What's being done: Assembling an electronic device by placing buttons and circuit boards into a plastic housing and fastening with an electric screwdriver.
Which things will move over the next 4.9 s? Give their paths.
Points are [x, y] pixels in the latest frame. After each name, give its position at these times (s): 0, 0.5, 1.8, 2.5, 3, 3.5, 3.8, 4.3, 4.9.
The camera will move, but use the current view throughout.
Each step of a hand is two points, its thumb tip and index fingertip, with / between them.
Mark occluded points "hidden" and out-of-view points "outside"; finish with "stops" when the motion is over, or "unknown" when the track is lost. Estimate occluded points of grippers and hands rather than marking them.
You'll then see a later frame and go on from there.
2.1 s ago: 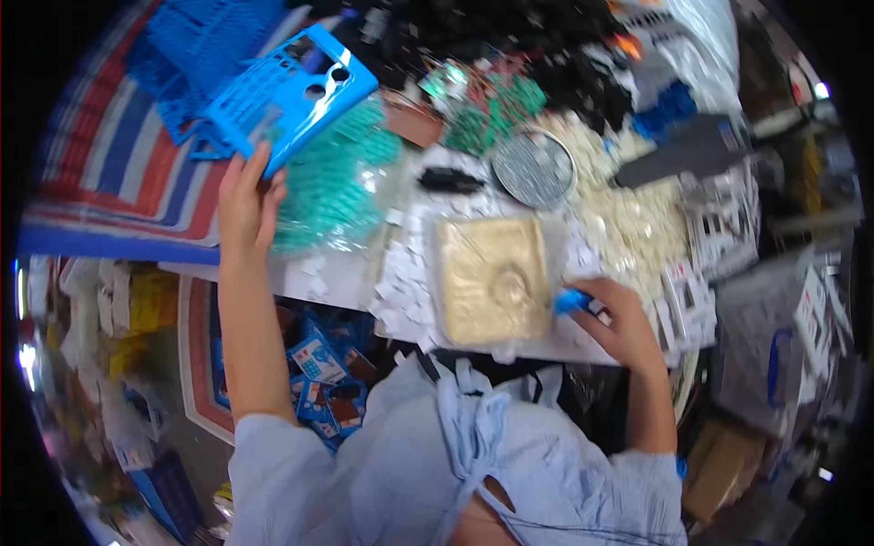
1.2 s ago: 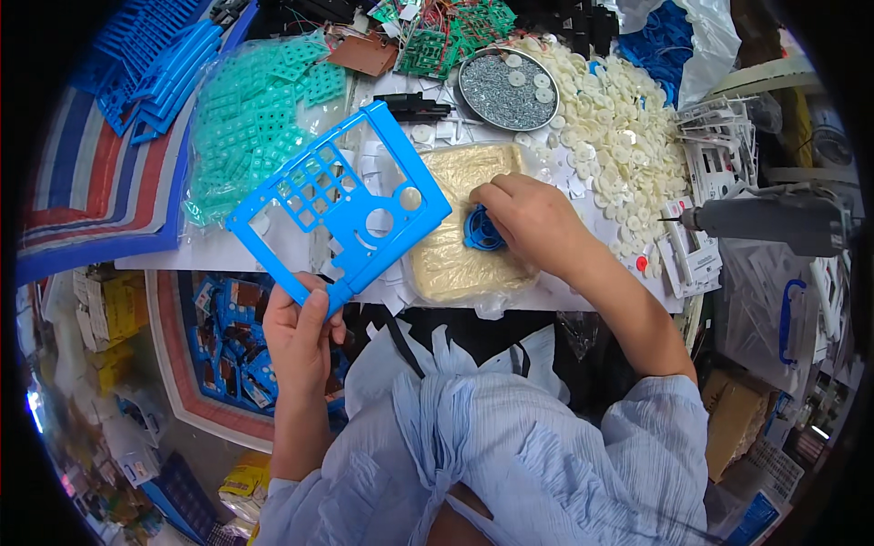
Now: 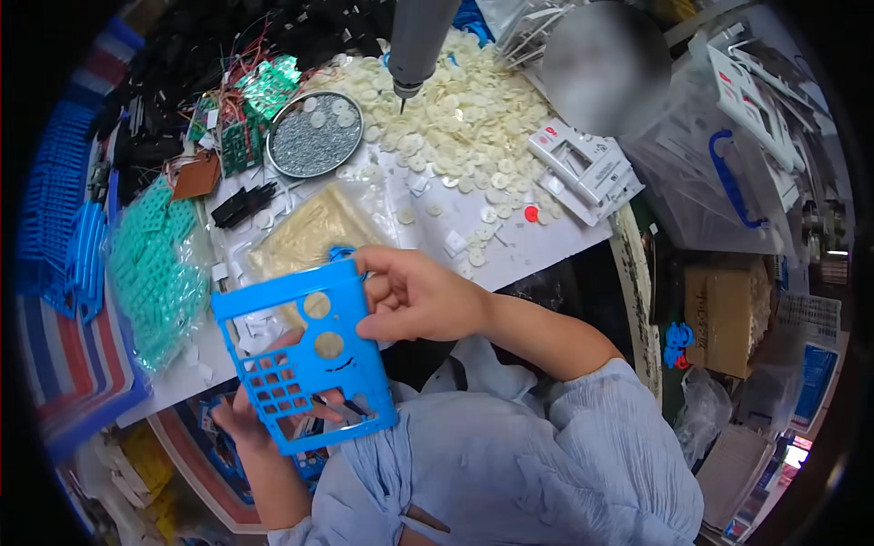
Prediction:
blue plastic housing panel: [306, 355] [263, 319] [297, 309] [299, 318] [290, 339] [289, 351] [305, 350] [273, 318] [251, 313]
white printed faceplate: [580, 164] [576, 169] [302, 349] [305, 353] [298, 364] [293, 379] [309, 378] [278, 331] [252, 331]
left hand: [252, 399]/[294, 328] [244, 352]/[244, 325] [297, 383]/[274, 326] [299, 391]/[280, 333] [254, 388]/[240, 351] [267, 354]/[195, 322] [282, 339]/[256, 308] [248, 364]/[242, 328] [222, 358]/[210, 327]
right hand: [363, 333]/[333, 280] [578, 151]/[597, 131] [345, 348]/[338, 254] [345, 353]/[328, 266] [333, 347]/[322, 273] [336, 378]/[305, 312] [339, 375]/[310, 305] [308, 318]/[308, 247] [333, 363]/[310, 315]

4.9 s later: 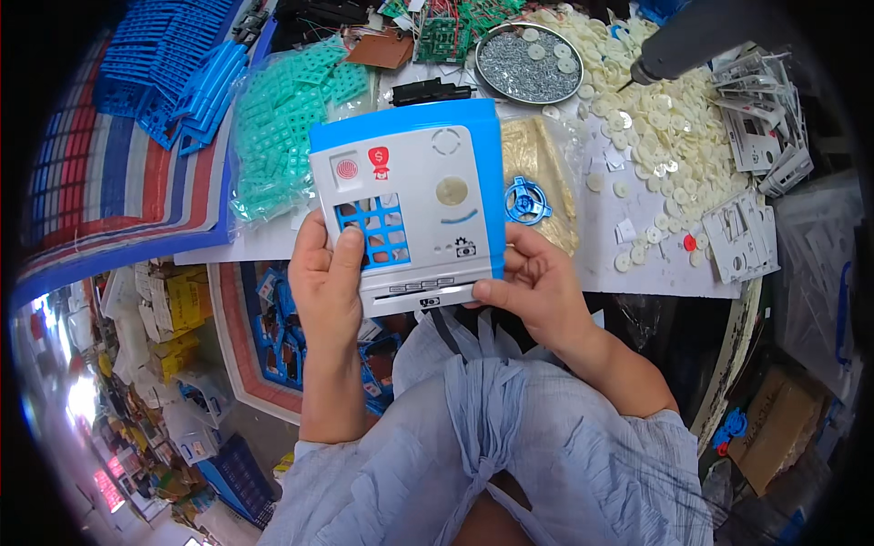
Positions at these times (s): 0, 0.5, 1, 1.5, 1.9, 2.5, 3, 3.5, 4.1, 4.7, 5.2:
blue plastic housing panel: [410, 199] [410, 215] [429, 223] [464, 181] [506, 156] [493, 169] [491, 194] [494, 201] [488, 190] stops
white printed faceplate: [404, 218] [413, 241] [430, 252] [466, 202] [495, 192] [489, 170] [493, 194] [498, 204] [492, 194] stops
left hand: [354, 231]/[350, 195] [320, 204]/[349, 188] [321, 183]/[359, 211] [386, 233]/[413, 248] [375, 192]/[407, 209] [454, 207]/[453, 166] [455, 226]/[412, 167] [452, 249]/[429, 183] [444, 236]/[440, 180] [447, 226]/[453, 174] [447, 234]/[456, 188]
right hand: [475, 289]/[470, 231] [489, 305]/[483, 247] [472, 237]/[484, 211] [529, 174]/[529, 162] [554, 216]/[578, 177] [539, 197]/[530, 156] [532, 213]/[537, 166] [542, 223]/[545, 182] [534, 217]/[541, 173] [541, 213]/[547, 172] [537, 215]/[541, 178]

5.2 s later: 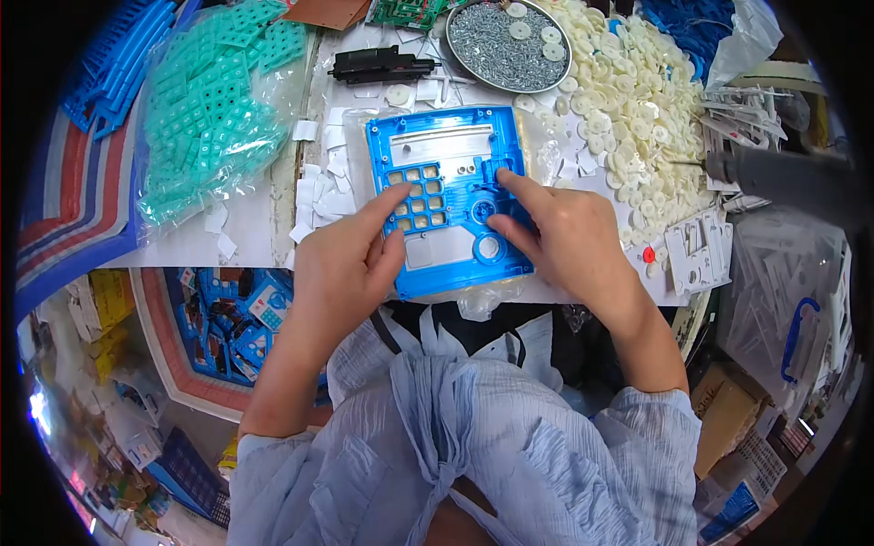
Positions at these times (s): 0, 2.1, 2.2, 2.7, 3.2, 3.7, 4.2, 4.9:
gray electric screwdriver: [789, 175] [789, 175] [789, 175] [781, 155] [777, 193] [771, 241] [738, 310] [713, 278]
left hand: [389, 239]/[402, 185] [439, 240]/[474, 215] [448, 243]/[476, 217] [458, 238]/[475, 218] [503, 44]/[498, 41] [521, 155]/[517, 147] [493, 256]/[497, 249] [480, 248]/[490, 212]
right hand: [496, 223]/[506, 180] [502, 205]/[518, 205] [501, 204]/[516, 203] unknown

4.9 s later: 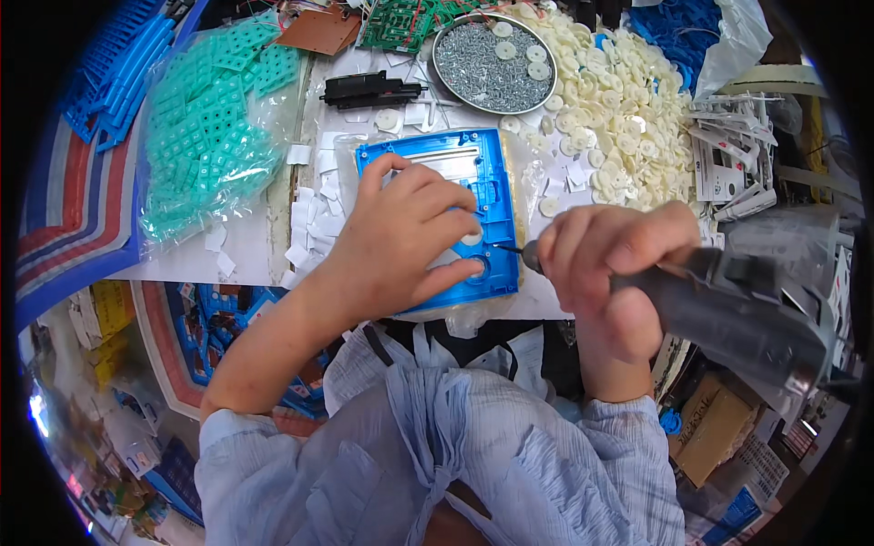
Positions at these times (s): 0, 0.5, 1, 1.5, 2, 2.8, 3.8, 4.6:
gray electric screwdriver: [683, 298] [617, 298] [693, 356] [777, 189] [819, 194] stops
green rubber keypad: hidden hidden hidden hidden [221, 97] [404, 248] [392, 226] [401, 227]
left hand: [466, 267]/[474, 232] [455, 269]/[459, 249] [394, 239]/[412, 210] [263, 89]/[253, 83] [232, 71]/[234, 75] [353, 294]/[354, 257] [383, 280]/[385, 255] [397, 153]/[391, 137]
right hand: [625, 317]/[628, 241] [474, 265]/[512, 242] [632, 291]/[651, 195] [712, 160]/[753, 117] [809, 328]/[842, 305] [414, 232]/[396, 206] [420, 312]/[403, 218] [410, 37]/[403, 13]

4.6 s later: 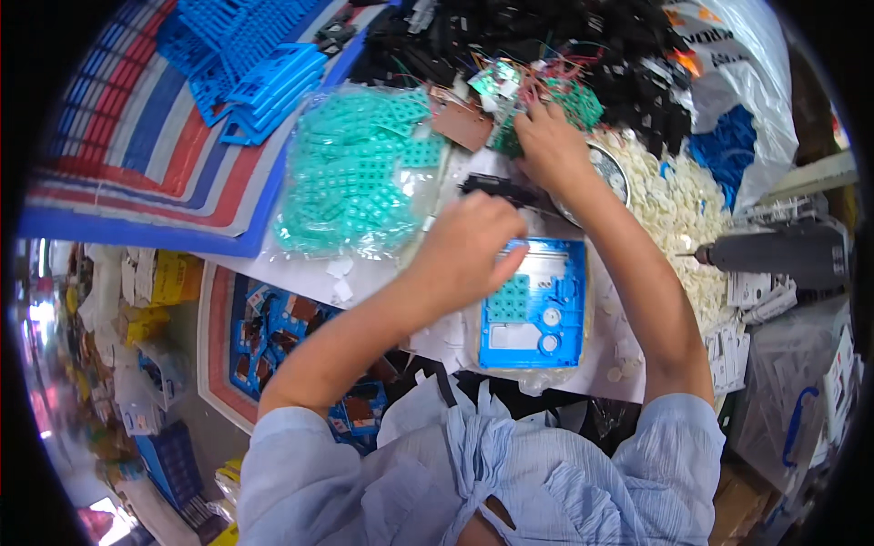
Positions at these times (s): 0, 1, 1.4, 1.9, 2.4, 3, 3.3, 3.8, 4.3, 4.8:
brown circuit board with wires: [519, 130] [486, 122] [423, 237] [393, 274] [418, 312] [397, 270] [382, 267] [455, 344] [498, 376] [527, 296]
left hand: [515, 247]/[514, 234] [462, 176]/[461, 151] [391, 235]/[416, 195] [365, 281]/[424, 241] [394, 314]/[439, 262] [363, 274]/[410, 247] [369, 275]/[393, 226] [438, 352]/[461, 314] [482, 382]/[498, 352] [499, 389]/[509, 333]
right hand: [526, 148]/[524, 126] [516, 143]/[511, 135] [526, 216]/[500, 217] [478, 297]/[463, 292] [519, 303]/[504, 304] [481, 317]/[470, 320] [508, 344]/[502, 336] [581, 385]/[571, 366] [518, 369]/[511, 333] [540, 286]/[538, 268]

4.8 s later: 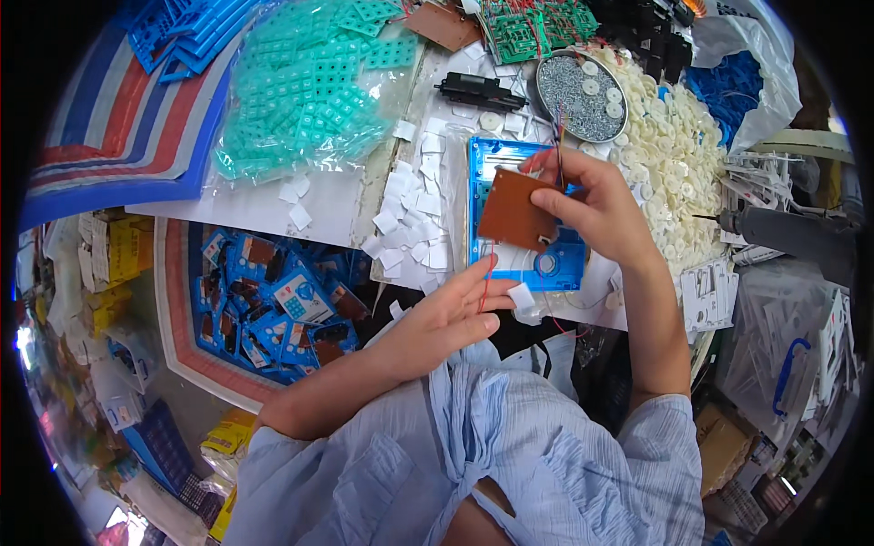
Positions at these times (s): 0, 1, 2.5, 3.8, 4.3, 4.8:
gray electric screwdriver: [789, 231] [789, 231] [789, 231] [755, 264] [736, 258] [720, 242]
left hand: [496, 320]/[498, 254] [476, 293]/[489, 229] [581, 98]/[571, 94] [582, 110]/[581, 102] [591, 95]/[586, 95] [596, 82]/[587, 81]
right hand: [535, 199]/[531, 178] [538, 187]/[542, 134] [830, 284]/[844, 240] [750, 267]/[740, 207] [684, 247]/[682, 192] [646, 224]/[651, 176]

